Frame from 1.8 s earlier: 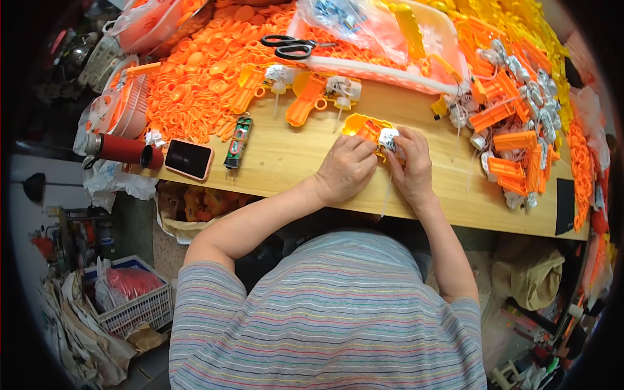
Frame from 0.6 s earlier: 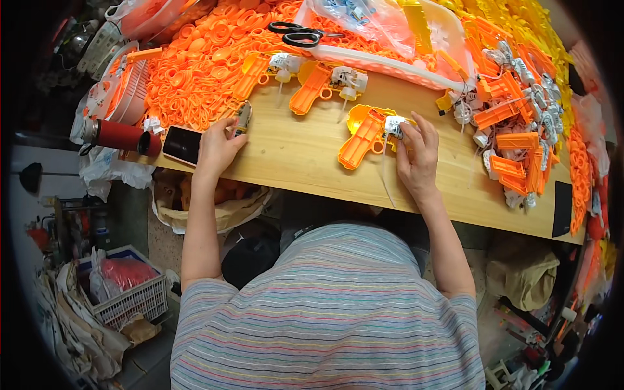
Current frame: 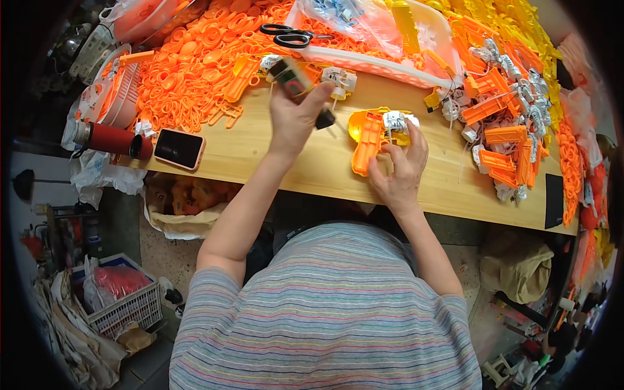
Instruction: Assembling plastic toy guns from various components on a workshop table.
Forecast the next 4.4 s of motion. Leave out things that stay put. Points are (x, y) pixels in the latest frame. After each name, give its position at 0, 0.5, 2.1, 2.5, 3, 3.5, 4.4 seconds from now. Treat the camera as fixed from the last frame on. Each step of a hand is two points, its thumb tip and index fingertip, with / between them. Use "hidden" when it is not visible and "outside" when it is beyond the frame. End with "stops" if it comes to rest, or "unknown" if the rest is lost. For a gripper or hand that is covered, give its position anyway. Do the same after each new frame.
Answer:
yellow and orange toy gun assembly: (376, 131) (381, 137) (381, 135) (382, 135) (380, 134) (379, 121) (377, 117)
green and black battery tester: (300, 91) (374, 80) (356, 88) (351, 77) (255, 131) (250, 131) (241, 133)
black-handled scissors: (293, 37) (293, 37) (293, 37) (293, 37) (293, 37) (293, 37) (277, 80)
left hand: (330, 84)/(312, 83) (399, 97)/(371, 82) (385, 90)/(356, 84) (383, 87)/(355, 78) (265, 141)/(246, 134) (279, 95)/(267, 80) (275, 101)/(272, 73)
right hand: (377, 157)/(388, 150) (385, 161)/(392, 158) (383, 160)/(389, 156) (382, 160)/(389, 156) (383, 159)/(390, 153) (376, 142)/(387, 137) (373, 169)/(387, 169)

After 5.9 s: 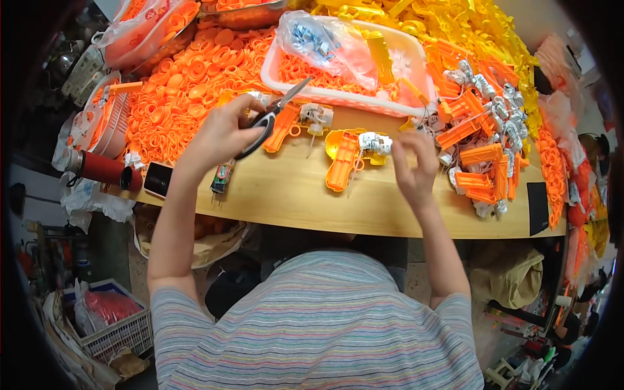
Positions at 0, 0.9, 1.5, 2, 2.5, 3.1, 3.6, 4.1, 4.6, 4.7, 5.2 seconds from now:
yellow and orange toy gun assembly: (353, 150) (353, 150) (351, 142) (348, 161) stops
black-handled scissors: (267, 119) (270, 90) (271, 74) stops
small translucent white cap: hidden hidden hidden (386, 185) (378, 189) (373, 192) (370, 190) (356, 191) hidden hidden hidden
left hand: (266, 130)/(263, 114) (286, 77)/(285, 71) (352, 188)/(353, 181) (352, 188)/(354, 181) (361, 189)/(361, 184) (366, 193)/(363, 189) (362, 192)/(362, 186) (355, 199)/(362, 180) (355, 204)/(363, 190) (355, 203)/(363, 191) (358, 209)/(367, 192)
right hand: (397, 143)/(400, 142) (379, 98)/(383, 93) (388, 109)/(394, 106) (391, 190)/(392, 183) (389, 192)/(386, 190) (380, 195)/(378, 192) (378, 191)/(374, 189) (358, 196)/(365, 188) (360, 199)/(361, 195) (360, 198)/(363, 198) (366, 200)/(372, 203)

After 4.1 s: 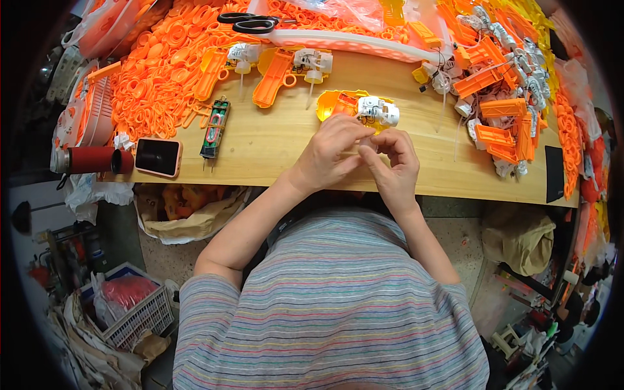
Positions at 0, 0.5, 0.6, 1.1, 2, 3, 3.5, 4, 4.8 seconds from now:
yellow and orange toy gun assembly: (353, 108) (354, 109) (354, 109) (354, 109) (354, 106) (351, 111) (347, 112) (355, 115) (364, 123)
small translucent white cap: (365, 144) hidden hidden hidden (367, 134) (381, 126) (379, 129) (378, 128) (385, 132)
left hand: (363, 153)/(371, 131) (364, 159)/(372, 142) (364, 158)/(372, 143) (367, 164)/(377, 145) (365, 142)/(375, 120) (375, 127)/(385, 115) (368, 131)/(383, 124) (349, 123)/(354, 104) (369, 151)/(376, 124)
right hand: (367, 149)/(375, 140) (369, 153)/(371, 149) (369, 152)/(373, 151) (376, 154)/(383, 157) (402, 131)/(392, 98) (390, 128)/(376, 100) (386, 129)/(372, 102) (390, 129)/(376, 99) (403, 10)/(410, 1)

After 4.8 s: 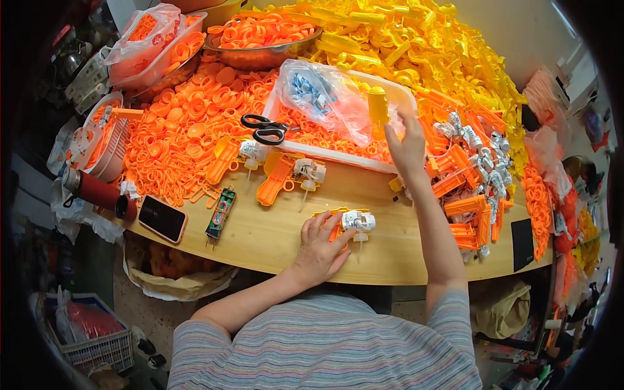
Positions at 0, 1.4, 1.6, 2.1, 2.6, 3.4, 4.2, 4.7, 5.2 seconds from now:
yellow and orange toy gun assembly: (344, 224) (343, 234) (343, 234) (342, 235) (360, 240) (360, 245) (336, 259) (359, 251) (355, 245)
yellow gun shell half: (377, 112) (349, 213) (350, 217) (350, 218) (362, 234) (363, 239) (333, 256) (369, 250) (369, 247)
small translucent white cap: (361, 237) (365, 242) hidden hidden hidden hidden (350, 272) hidden hidden
left hand: (346, 252)/(354, 231) (345, 237)/(341, 207) (347, 242)/(344, 212) (347, 242)/(347, 212) (354, 255)/(361, 226) (331, 210)/(346, 219) (309, 205)/(315, 227) (302, 213)/(314, 235) (223, 107)/(220, 107)
right hand: (388, 128)/(395, 119) (395, 224)/(390, 223) (388, 234)/(383, 230) (384, 233)/(379, 229) (377, 231)/(376, 223) (387, 246)/(394, 230) (364, 246)/(332, 258) (351, 261)/(373, 230) (356, 247)/(370, 218)

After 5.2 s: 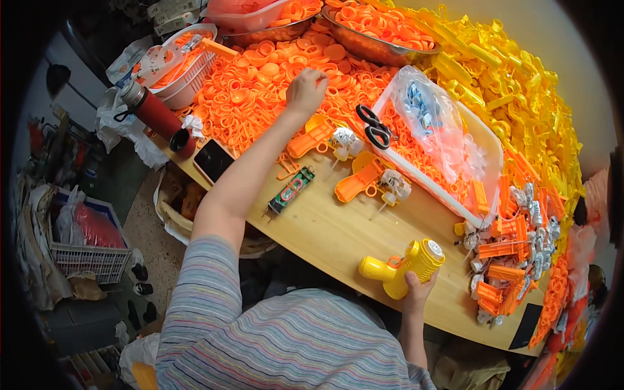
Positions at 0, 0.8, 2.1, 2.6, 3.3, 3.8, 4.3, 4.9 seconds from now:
yellow and orange toy gun assembly: (406, 270) (403, 267) (378, 291) (365, 298) (367, 292) (373, 264) (366, 235) (362, 232)
yellow gun shell half: (409, 273) (406, 268) (381, 292) (367, 297) (369, 292) (372, 255) (367, 241) (363, 242)
orange muzzle ring: hidden (324, 199) (374, 263) (357, 278) (353, 259) (350, 242) hidden hidden
left hand: (328, 81)/(324, 80) (332, 171)/(329, 181) (368, 274)/(389, 255) (372, 265)/(385, 267) (382, 257)/(390, 253) (359, 176)/(357, 180) (300, 102)/(292, 102) (307, 110)/(314, 119)
right hand: (408, 272)/(428, 249) (409, 266)/(424, 245) (370, 294)/(377, 262) (355, 303)/(359, 276) (367, 279)/(374, 255) (361, 285)/(387, 238) (351, 252)/(378, 221) (348, 245)/(370, 224)

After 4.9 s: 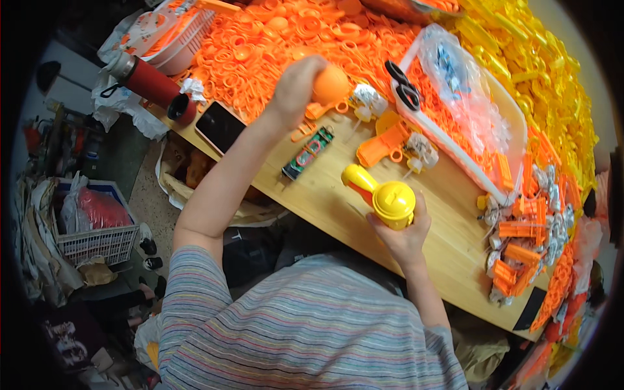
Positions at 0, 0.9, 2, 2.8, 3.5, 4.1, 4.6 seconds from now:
yellow and orange toy gun assembly: (386, 200) (370, 220) (379, 205) (391, 218) (378, 237) (386, 233) (398, 224)
yellow gun shell half: (387, 211) (371, 227) (382, 222) (390, 230) (378, 249) (386, 245) (397, 237)
orange muzzle ring: hidden hidden hidden (377, 258) (369, 277) (377, 272) (386, 264)
orange dome cap: (330, 85) hidden (384, 203) (414, 191) (398, 207) (403, 202) (417, 200)
small orange handle ring: hidden hidden hidden (353, 167) (355, 179) (357, 190) (375, 187)
left hand: (325, 62)/(333, 72) (408, 190)/(387, 192) (280, 50)/(279, 48) (364, 157)/(367, 155) (368, 167)/(365, 189) (366, 154)/(361, 167) (356, 51)/(356, 48)
right hand: (371, 213)/(395, 191) (347, 222)/(373, 195) (361, 214)/(391, 192) (397, 204)/(397, 190) (385, 222)/(383, 207) (395, 219)/(388, 205) (409, 214)/(403, 202)

